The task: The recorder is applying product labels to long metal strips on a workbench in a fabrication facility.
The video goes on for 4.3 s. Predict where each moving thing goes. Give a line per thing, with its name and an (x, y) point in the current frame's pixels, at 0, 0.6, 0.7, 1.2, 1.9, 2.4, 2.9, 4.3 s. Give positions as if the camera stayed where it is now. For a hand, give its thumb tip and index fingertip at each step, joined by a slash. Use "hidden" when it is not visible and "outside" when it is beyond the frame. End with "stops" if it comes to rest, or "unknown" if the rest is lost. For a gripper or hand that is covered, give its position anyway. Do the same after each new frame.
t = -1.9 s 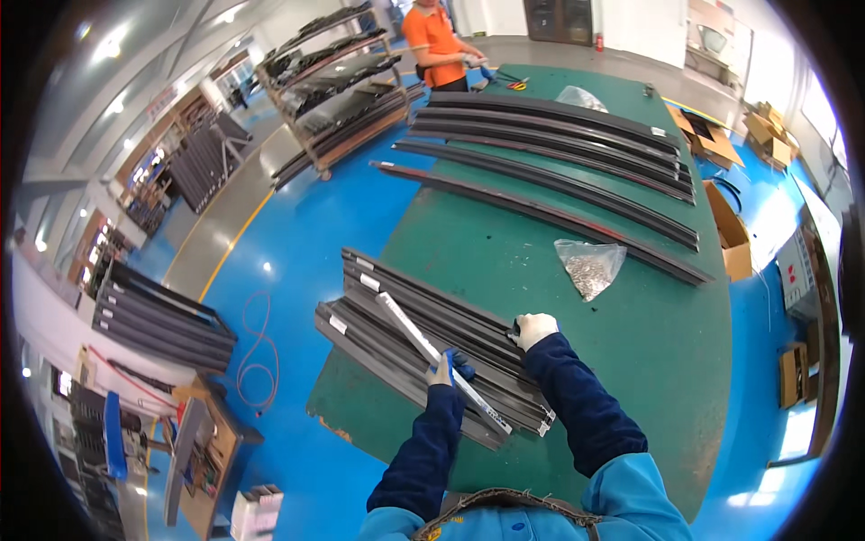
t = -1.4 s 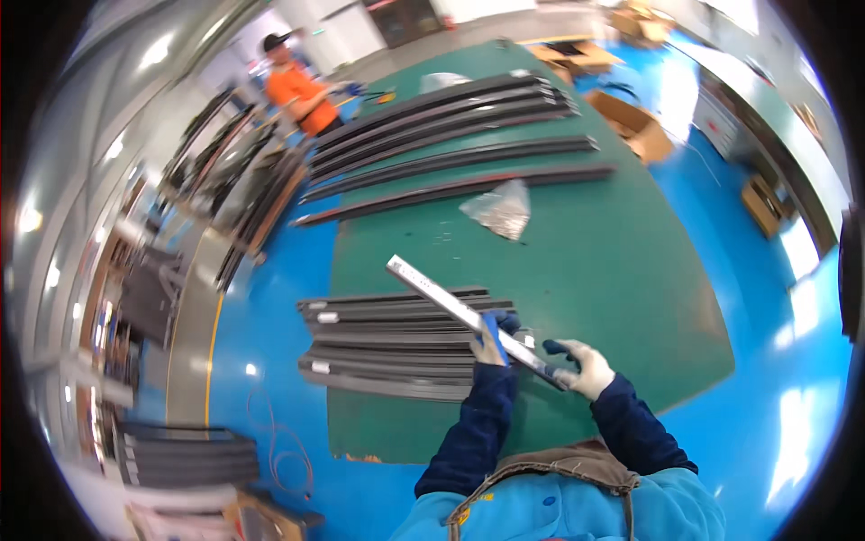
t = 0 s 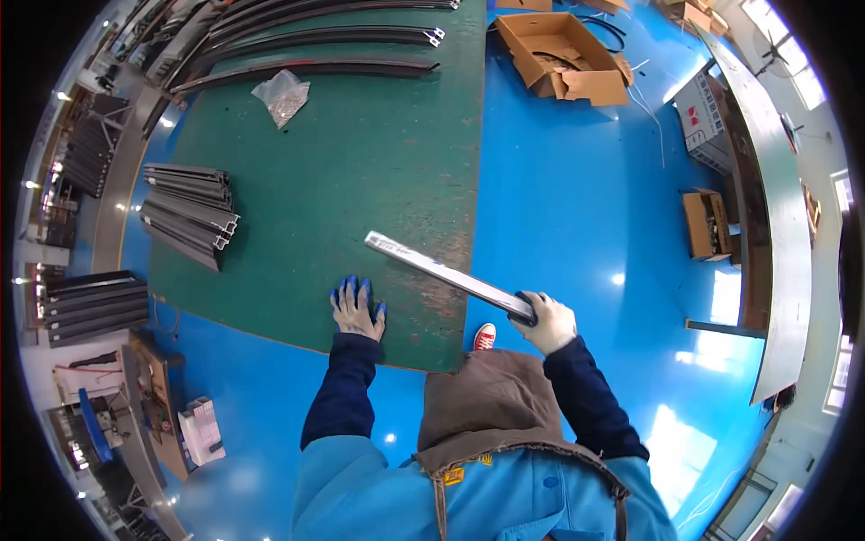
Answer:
short silver-white strip: (449, 276) (415, 230) (413, 224) (428, 190) (455, 147) stops
long curved black strip: (297, 66) (297, 66) (297, 66) (297, 66) (297, 66) (293, 92) (300, 70) (315, 27)
left hand: (378, 307)/(360, 284) (444, 231)/(422, 215) (442, 229)/(420, 215) (457, 190)/(433, 187) (435, 112)/(425, 125) (423, 100)/(420, 115) (436, 85)/(432, 101) (474, 37)/(455, 40)
right hand: (516, 320)/(524, 295) (520, 165)/(508, 150) (529, 131)/(519, 116) (483, 42)/(476, 34) outside outside outside outside

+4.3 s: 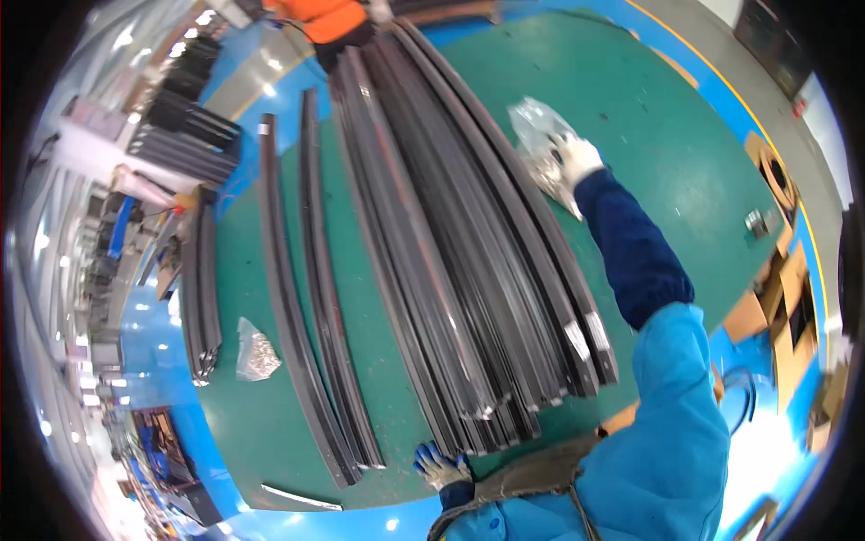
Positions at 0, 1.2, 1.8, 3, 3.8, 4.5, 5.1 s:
left hand: (459, 455)/(425, 449) (467, 456)/(439, 445) (450, 470)/(434, 451) (489, 421)/(463, 413) (472, 425)/(461, 414) (370, 466)/(347, 456) (446, 463)/(438, 447)
right hand: (559, 153)/(555, 139) (559, 165)/(563, 158) (566, 158)/(568, 154) (569, 166)/(574, 150) (524, 442)/(527, 423) (447, 470)/(453, 454) (576, 430)/(589, 418)

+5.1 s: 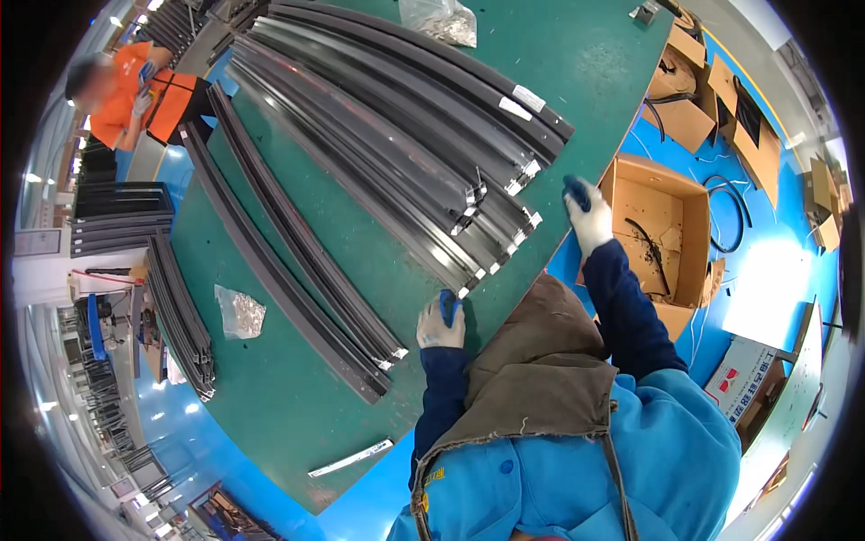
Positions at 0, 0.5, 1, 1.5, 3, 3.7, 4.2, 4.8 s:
long black strip with white label and red mark: (412, 57) (412, 57) (406, 49) (404, 51) (391, 26) (376, 22) (371, 14) (393, 14)
long black strip with white label: (424, 45) (424, 45) (421, 42) (426, 40) (408, 8) stops
left hand: (464, 308)/(446, 295) (510, 237)/(492, 223) (542, 141)/(502, 128) (538, 144)/(491, 132) (545, 84)/(488, 58) (554, 86)/(543, 85) (546, 76)/(539, 74) (545, 40)/(538, 34)
right hand: (568, 199)/(573, 182) (553, 145)/(559, 130) (554, 149)/(560, 130) (559, 145)/(563, 126) (546, 89)/(531, 100) (528, 123)/(523, 112) (552, 94)/(533, 101) (555, 70)/(542, 86)

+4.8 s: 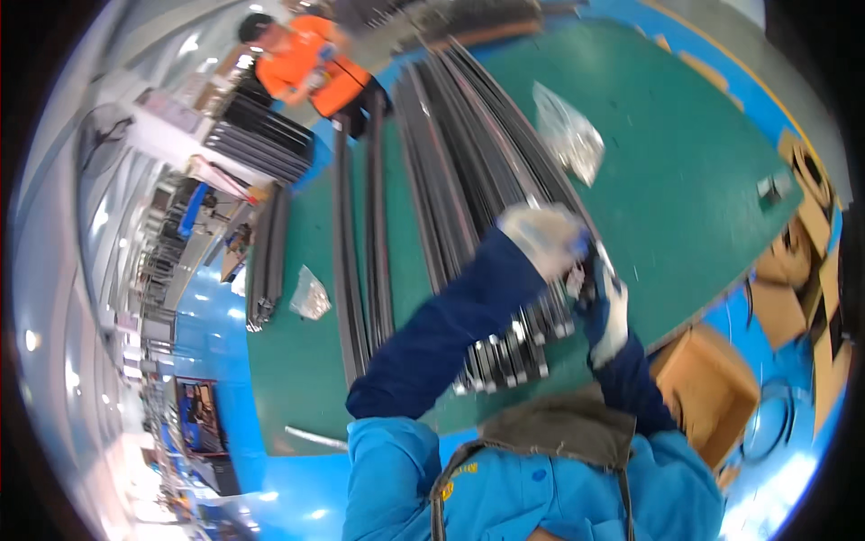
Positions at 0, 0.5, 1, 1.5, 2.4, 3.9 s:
long black strip with white label and red mark: (503, 142) (501, 131) (482, 136) (491, 138) (494, 151) (505, 141)
left hand: (579, 250)/(580, 238) (535, 262)/(537, 257) (556, 281)/(566, 281) (573, 303)/(584, 292) (579, 302)/(578, 289) (592, 311)/(581, 299)
right hand: (606, 262)/(589, 271) (607, 263)/(593, 273) (593, 272)/(577, 283) (590, 298)/(582, 297) (610, 287)/(596, 290) (594, 269)/(593, 278)

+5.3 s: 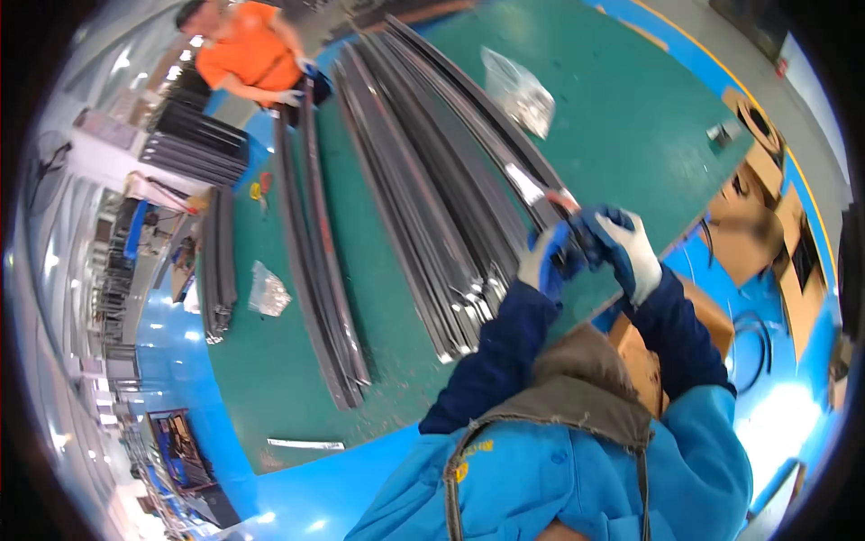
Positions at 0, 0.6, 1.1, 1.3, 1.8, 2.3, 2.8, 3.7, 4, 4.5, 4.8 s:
long black strip with white label and red mark: (462, 108) (485, 90) (468, 83) (464, 84) (476, 82) (484, 99) (487, 88) (483, 79) stops
long black strip with white label: (495, 112) (518, 72) stops
left hand: (565, 229)/(577, 225) (580, 228)/(581, 219) (573, 226)/(573, 214) (570, 227)/(570, 217) (568, 227)/(573, 220) (563, 213)/(568, 204) (562, 203)/(568, 192) (564, 204)/(573, 196) stops
right hand: (601, 213)/(594, 225) (592, 221)/(579, 226) (574, 192)/(567, 178) (569, 192)/(560, 178) (564, 173)/(548, 170) (589, 161)/(573, 141) (567, 176)/(550, 146) (564, 165)/(550, 143) (569, 178)/(555, 153) stops

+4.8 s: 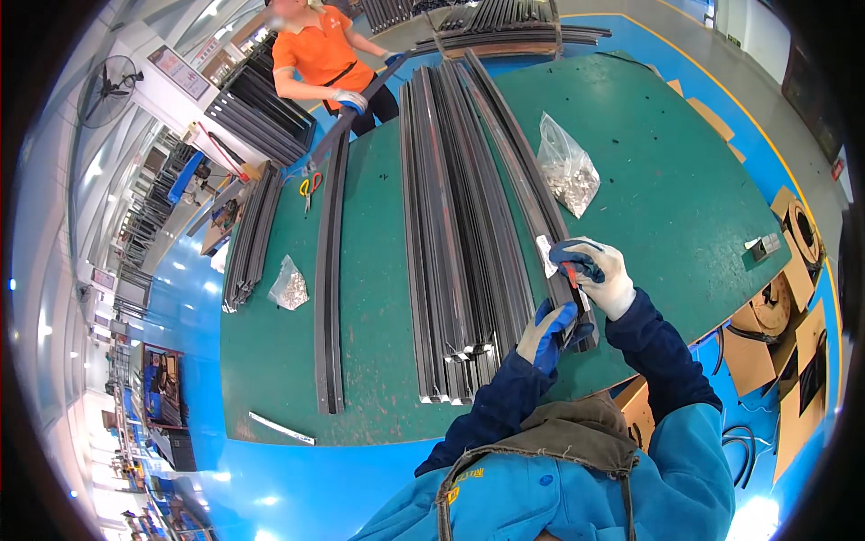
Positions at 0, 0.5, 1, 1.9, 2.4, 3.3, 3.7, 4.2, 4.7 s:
long black strip with white label and red mark: (515, 160) (522, 176) (535, 195) (531, 173) (528, 166) (527, 166) (529, 167) (532, 174) (536, 191)
left hand: (565, 309)/(576, 301) (568, 319)/(577, 308) (566, 323)/(555, 298) (551, 275)/(556, 257) (552, 267)/(554, 256) stops
right hand: (573, 277)/(565, 253) (585, 301)/(591, 267) (579, 315)/(563, 318) (587, 322)/(570, 324) (589, 320)/(568, 325) (585, 322)/(570, 322) (587, 322)/(570, 321) (591, 323)/(572, 323) (588, 324)/(565, 326)

